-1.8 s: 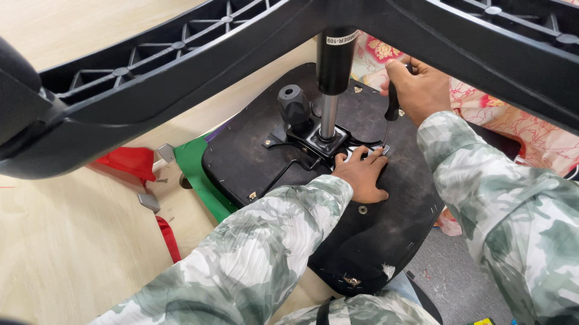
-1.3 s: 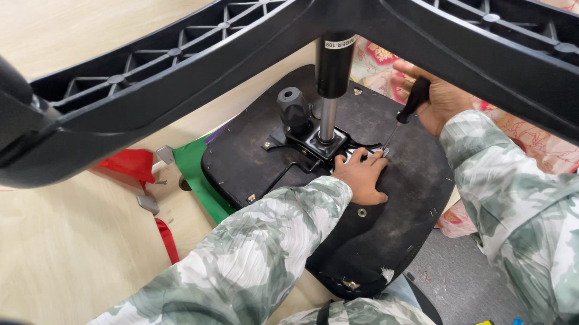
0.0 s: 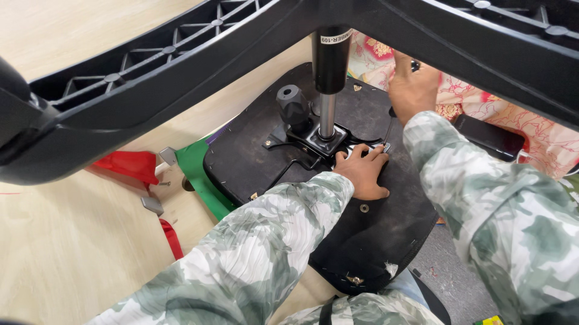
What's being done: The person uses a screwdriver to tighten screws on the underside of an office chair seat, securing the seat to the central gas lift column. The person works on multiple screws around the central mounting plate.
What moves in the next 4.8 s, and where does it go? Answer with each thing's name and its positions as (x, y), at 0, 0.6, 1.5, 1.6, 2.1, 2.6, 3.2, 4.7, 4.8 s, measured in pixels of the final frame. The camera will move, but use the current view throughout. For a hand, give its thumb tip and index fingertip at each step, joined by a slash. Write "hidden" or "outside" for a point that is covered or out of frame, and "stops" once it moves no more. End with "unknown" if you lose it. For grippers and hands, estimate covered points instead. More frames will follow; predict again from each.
right hand: (398, 39)/(395, 61) (406, 58)/(401, 67) (392, 49)/(397, 52) (395, 57)/(399, 57) (407, 41)/(403, 54) (408, 69)/(407, 69) (407, 44)/(393, 60) (402, 52)/(395, 59) (406, 47)/(405, 54)

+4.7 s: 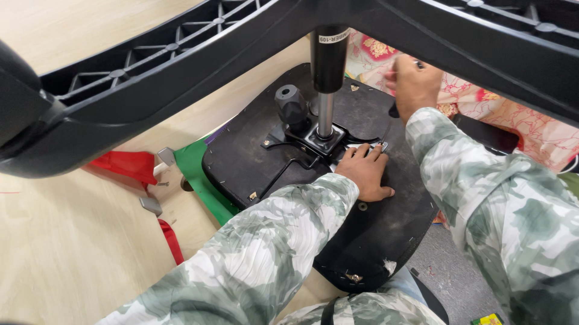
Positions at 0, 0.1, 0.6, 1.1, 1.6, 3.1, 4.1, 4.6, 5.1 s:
black-handled screwdriver: (394, 110) (399, 107) (393, 108) (398, 108) (393, 106) (385, 111) (388, 178) stops
left hand: (390, 194)/(382, 157) (390, 193)/(383, 156) (387, 195)/(380, 157) (387, 196)/(379, 157) (387, 195)/(378, 158) (389, 195)/(381, 157) (321, 215)/(322, 197) (337, 196)/(314, 162) (316, 182)/(262, 129)
right hand: (399, 51)/(393, 58) (404, 45)/(403, 53) (402, 55)/(389, 71) (400, 57)/(395, 65) (401, 57)/(394, 67) (375, 81)/(377, 82) (340, 224)/(337, 188) (345, 217)/(349, 177) (345, 178)/(367, 104)

